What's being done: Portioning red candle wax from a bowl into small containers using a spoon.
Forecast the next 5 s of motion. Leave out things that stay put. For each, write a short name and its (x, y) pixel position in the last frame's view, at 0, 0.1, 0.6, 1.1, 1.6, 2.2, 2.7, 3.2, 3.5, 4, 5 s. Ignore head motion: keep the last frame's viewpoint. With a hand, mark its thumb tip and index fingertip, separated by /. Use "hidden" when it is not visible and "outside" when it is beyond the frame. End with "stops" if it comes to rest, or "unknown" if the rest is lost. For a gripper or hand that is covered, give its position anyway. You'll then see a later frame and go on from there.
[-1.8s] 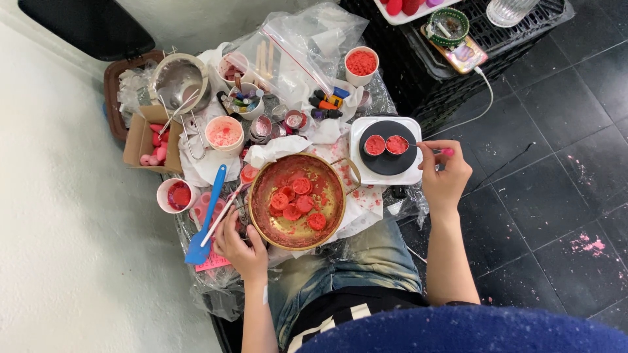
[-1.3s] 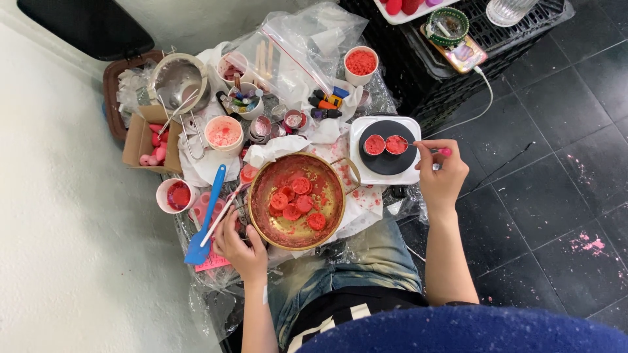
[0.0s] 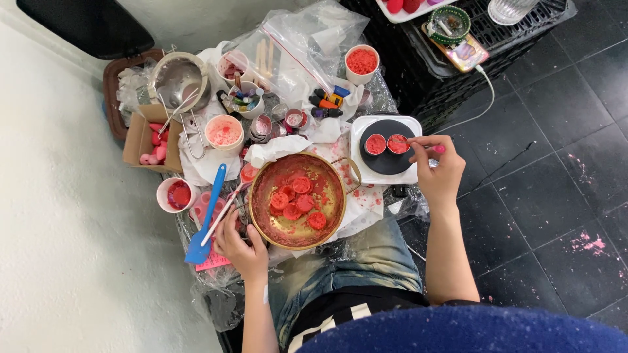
right hand: (416, 142)/(420, 140) (418, 142)/(422, 140) (420, 141)/(425, 138) (416, 142)/(420, 139) (431, 144)/(437, 144) (429, 143)/(432, 139) (427, 144)/(433, 143) (421, 146)/(428, 148) (422, 147)/(427, 147) (425, 146)/(429, 147) (430, 140)/(434, 140)

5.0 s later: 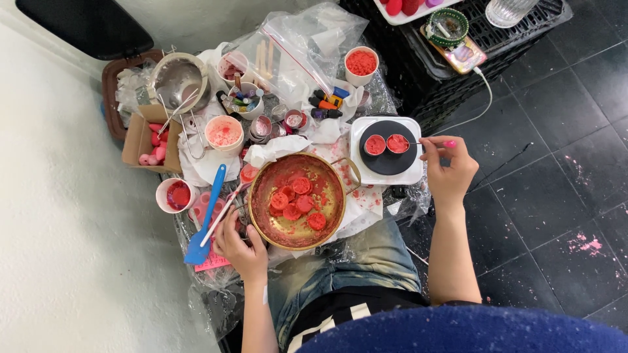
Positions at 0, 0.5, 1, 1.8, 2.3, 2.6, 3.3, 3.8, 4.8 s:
pink-handled metal pick tool: (438, 144) (434, 141) (428, 144) (425, 146) (427, 146) (426, 147) (433, 144) stops
right hand: (429, 140)/(433, 140) (423, 137)/(427, 136) (416, 139)/(419, 139) (414, 141)/(417, 141) (416, 143)/(419, 141) (414, 144)/(417, 142) (421, 142)/(425, 142) (427, 144)/(429, 145) (424, 142)/(429, 145)

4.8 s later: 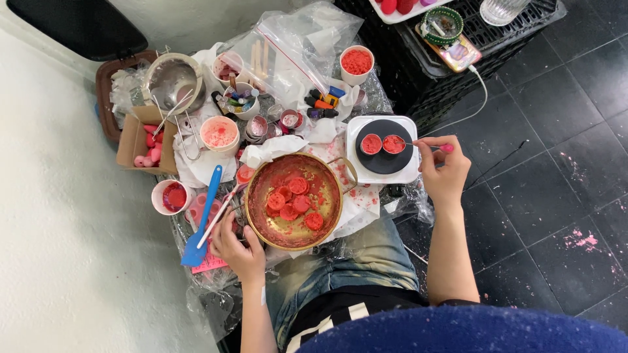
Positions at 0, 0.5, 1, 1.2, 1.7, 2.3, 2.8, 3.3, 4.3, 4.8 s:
pink-handled metal pick tool: (433, 146) (432, 146) (422, 146) (424, 148) (425, 147) (434, 149) (435, 152) (440, 154) (365, 194) (368, 197)
right hand: (421, 141)/(426, 144) (422, 142)/(427, 144) (411, 144)/(414, 143) (413, 145)/(416, 145) (414, 144)/(417, 143) (424, 146)/(427, 146) (427, 147)/(430, 149) (433, 147)/(434, 148) (360, 194)/(353, 192) (366, 198)/(360, 197)

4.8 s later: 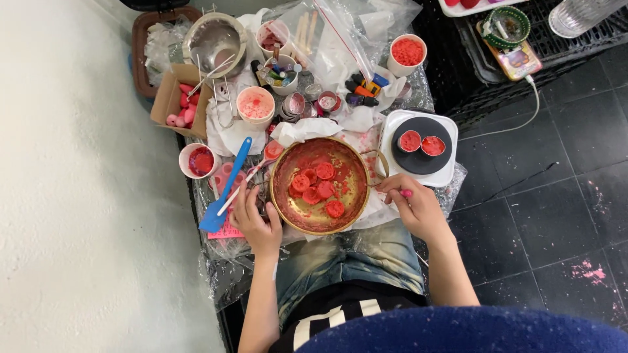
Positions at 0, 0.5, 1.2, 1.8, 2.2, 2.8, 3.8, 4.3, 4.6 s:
pink-handled metal pick tool: (396, 191) (467, 173) (465, 164) (462, 164) (465, 164) (454, 166) (465, 168) (460, 166) (460, 166)
right hand: (394, 191)/(388, 189) (462, 164)/(456, 165) (465, 156)/(458, 157) (463, 158)/(455, 156) (466, 155)/(456, 155) (454, 160)/(445, 157) (466, 160)/(455, 159) (460, 159)/(450, 158) (461, 158)/(450, 158)

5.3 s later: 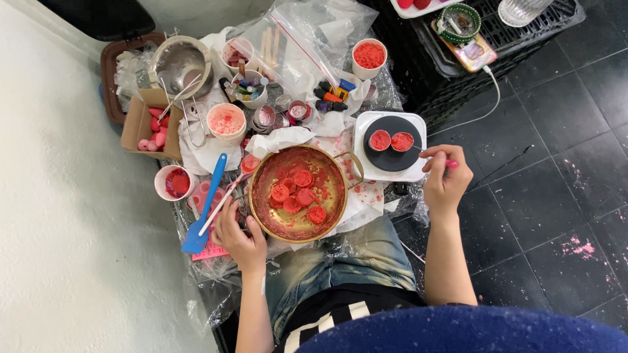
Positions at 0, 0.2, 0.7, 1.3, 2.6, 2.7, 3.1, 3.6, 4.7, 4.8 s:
pink-handled metal pick tool: (441, 159) (442, 157) (433, 155) (430, 161) (431, 161) (431, 161) (435, 161) (437, 161) (439, 167) (423, 172)
left hand: (251, 216)/(235, 202) (251, 216)/(235, 202) (251, 215)/(235, 202) (251, 215)/(235, 202) (251, 216)/(235, 202) (251, 216)/(236, 202) (251, 216)/(235, 202) (251, 215)/(235, 202) (243, 224)/(229, 208) (244, 226)/(236, 214)
right hand: (442, 150)/(430, 152) (444, 149)/(433, 151) (432, 146)/(424, 148) (429, 153)/(419, 152) (431, 152)/(422, 153) (432, 152)/(422, 153) (436, 151)/(427, 154) (437, 152)/(428, 154) (442, 159)/(432, 159) (427, 166)/(417, 166)

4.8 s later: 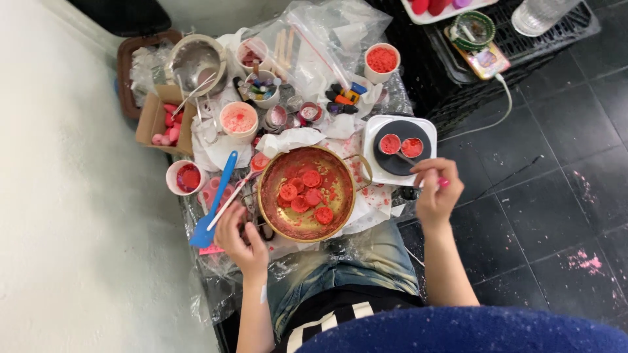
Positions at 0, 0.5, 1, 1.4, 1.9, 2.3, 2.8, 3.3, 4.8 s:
pink-handled metal pick tool: (430, 174) (313, 218) (275, 199) (246, 211) hidden hidden hidden hidden hidden
thin wax-coated wick: hidden (299, 207) (286, 215) hidden hidden hidden hidden (296, 206) hidden
left hand: (249, 221)/(242, 209) (298, 211)/(302, 207) (282, 205)/(284, 204) (257, 216)/(258, 215) (228, 222)/(227, 217) (239, 212)/(233, 209) (233, 217)/(231, 211) (286, 217)/(287, 209) (249, 220)/(243, 221)
right hand: (434, 168)/(424, 168) (309, 220)/(307, 213) (296, 234)/(297, 216) (300, 230)/(298, 219) (302, 227)/(302, 222) (304, 230)/(306, 224) (304, 222)/(301, 216) (305, 197)/(297, 194) (314, 195)/(315, 184)

